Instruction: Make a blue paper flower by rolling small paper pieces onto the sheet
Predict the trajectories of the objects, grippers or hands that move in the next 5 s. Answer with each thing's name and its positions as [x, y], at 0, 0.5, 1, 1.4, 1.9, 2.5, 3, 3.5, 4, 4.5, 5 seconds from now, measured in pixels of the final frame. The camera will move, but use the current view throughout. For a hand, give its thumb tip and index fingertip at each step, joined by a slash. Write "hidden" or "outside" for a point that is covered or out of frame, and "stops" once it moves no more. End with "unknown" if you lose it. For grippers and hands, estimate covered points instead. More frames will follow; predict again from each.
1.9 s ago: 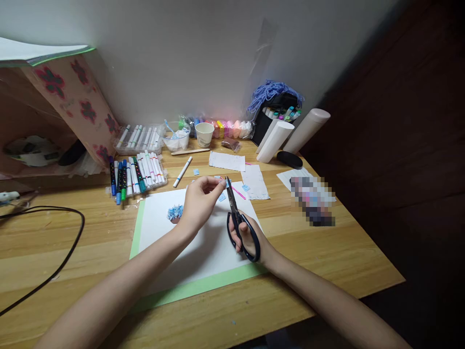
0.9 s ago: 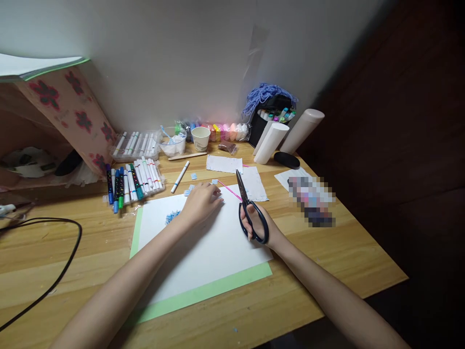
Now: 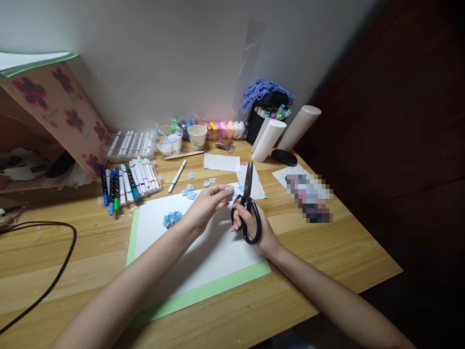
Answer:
black scissors: [246, 201] [259, 194] [232, 214] [236, 214] [235, 215] [239, 213] [276, 188] [287, 181] [258, 206] [247, 197] [259, 190]
small blue paper piece: [230, 191] [242, 199] [223, 179] [226, 180] [225, 181] [226, 184] hidden hidden hidden hidden hidden
left hand: [236, 189]/[234, 191] [244, 199]/[238, 200] [222, 178]/[219, 180] [224, 180]/[222, 183] [223, 180]/[221, 183] [227, 182]/[224, 185] [236, 184]/[234, 181] [236, 189]/[235, 185] [242, 185]/[240, 187] [172, 132]/[174, 127] [172, 186]/[180, 183]
right hand: [234, 204]/[234, 207] [246, 195]/[245, 201] [244, 218]/[226, 231] [243, 223]/[230, 229] [243, 222]/[228, 229] [242, 219]/[233, 225] [281, 189]/[257, 208] [285, 184]/[261, 204] [267, 190]/[254, 223] [260, 193]/[249, 217] [261, 193]/[265, 190]

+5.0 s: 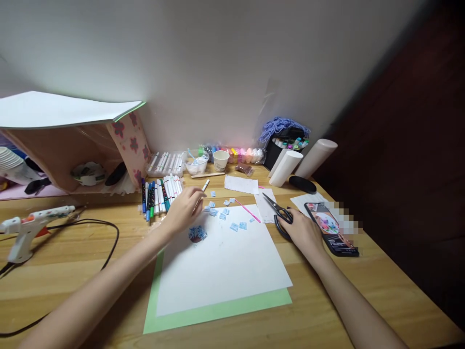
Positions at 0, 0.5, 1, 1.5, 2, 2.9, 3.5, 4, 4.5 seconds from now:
black scissors: [280, 212] [267, 213] stops
small blue paper piece: hidden hidden hidden hidden hidden [216, 195] [236, 216] [233, 222] [235, 223]
left hand: [202, 200]/[207, 198] [180, 223]/[185, 225] [178, 225]/[183, 230] [179, 226]/[184, 232] [179, 227]/[183, 232] [184, 221]/[190, 222] [234, 218]/[235, 223] [228, 223]/[230, 225] [234, 224]/[232, 236]
right hand: [281, 216]/[285, 214] [254, 219]/[252, 221] [225, 183]/[224, 185] [253, 216]/[251, 219] [199, 153]/[196, 157] [212, 193]/[217, 193] [237, 216]/[238, 209] [237, 224]/[237, 220] [242, 228]/[239, 227]

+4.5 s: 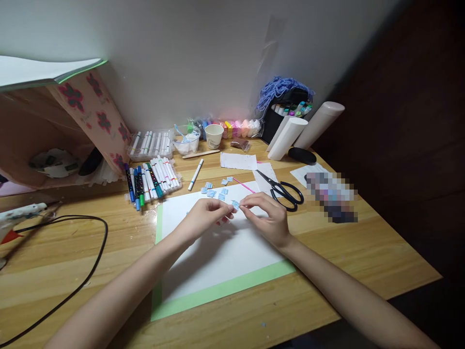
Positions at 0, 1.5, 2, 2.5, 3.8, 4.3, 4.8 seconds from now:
small blue paper piece: [236, 205] [235, 209] [235, 208] [235, 213] [221, 231] [222, 238] [224, 236]
left hand: [234, 206]/[233, 218] [233, 208]/[232, 213] [235, 207]/[235, 211] [231, 212]/[232, 216] [219, 221]/[219, 240] [207, 233]/[207, 240] [221, 238]/[220, 242]
right hand: [244, 208]/[240, 208] [239, 215]/[235, 208] [239, 211]/[236, 209] [236, 212]/[233, 209] [228, 231]/[223, 234] [229, 227]/[224, 229] [262, 192]/[262, 194]

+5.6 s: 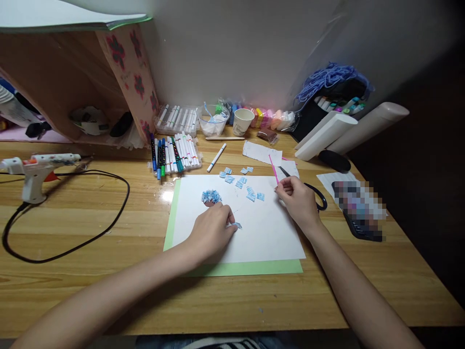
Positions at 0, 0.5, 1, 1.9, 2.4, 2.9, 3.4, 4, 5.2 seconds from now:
thin pink rolling tool: [275, 172] [262, 186] [242, 201] [224, 195] [223, 193] [223, 193] [227, 195] [219, 199] [207, 194]
small blue paper piece: [238, 226] [240, 224] [196, 207] [196, 199] [198, 203] [204, 203] hidden hidden [198, 199]
left hand: [232, 226]/[232, 225] [235, 223]/[237, 225] [194, 212]/[192, 215] [190, 198]/[189, 205] [193, 202]/[193, 208] [201, 202]/[199, 207] [204, 202]/[200, 205] [203, 201]/[199, 202] [191, 197]/[195, 200]
right hand: [279, 186]/[280, 187] [270, 193]/[263, 189] [255, 199]/[252, 198] [236, 194]/[231, 192] [236, 191]/[231, 190] [236, 191]/[232, 190] [242, 194]/[237, 191] [233, 202]/[227, 196] [209, 197]/[208, 199]

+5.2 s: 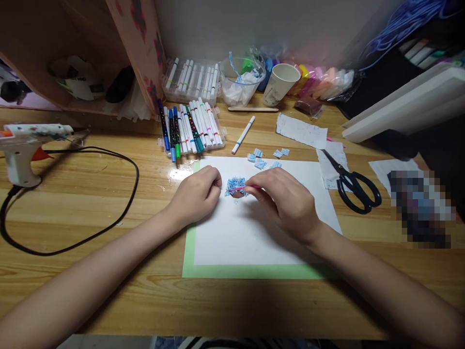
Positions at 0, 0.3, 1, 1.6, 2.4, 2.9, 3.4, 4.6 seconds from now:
thin pink rolling tool: [247, 187] [245, 185] [246, 183] [246, 182] [252, 188] [251, 185] [249, 183] [266, 179]
left hand: [213, 185]/[219, 189] [217, 185]/[220, 188] [223, 183]/[221, 189] [225, 190]/[222, 193] [226, 187]/[222, 191] [226, 188]/[222, 191] [224, 189]/[223, 192] [235, 199]/[223, 192]
right hand: [248, 189]/[246, 192] [243, 185]/[246, 191] [244, 186]/[241, 192] [237, 181]/[245, 190] [244, 187]/[247, 192] [243, 182]/[248, 190] [244, 186]/[243, 191] [258, 176]/[267, 186]

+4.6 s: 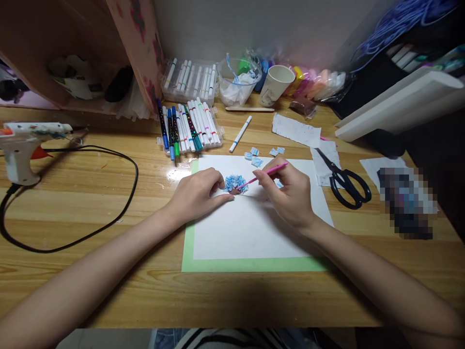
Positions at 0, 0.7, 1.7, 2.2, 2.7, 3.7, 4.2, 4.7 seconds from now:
thin pink rolling tool: [263, 175] [249, 178] [250, 173] [297, 179] [321, 174] [314, 178] [314, 179] [325, 183]
small blue paper piece: [248, 156] [248, 156] [248, 156] [248, 156] [252, 152] [260, 144] [264, 138] [304, 173]
left hand: [233, 196]/[221, 189] [226, 190]/[222, 191] [223, 187]/[218, 186] [225, 186]/[223, 188] [264, 161]/[264, 154] [263, 148]/[258, 145] [270, 136]/[262, 144] [302, 173]/[297, 174]
right hand: [255, 173]/[264, 183] [239, 178]/[249, 187] [240, 174]/[248, 182] [301, 167]/[296, 177] [334, 162]/[321, 176] [324, 164]/[313, 180] [324, 164]/[313, 181] [320, 170]/[302, 174]

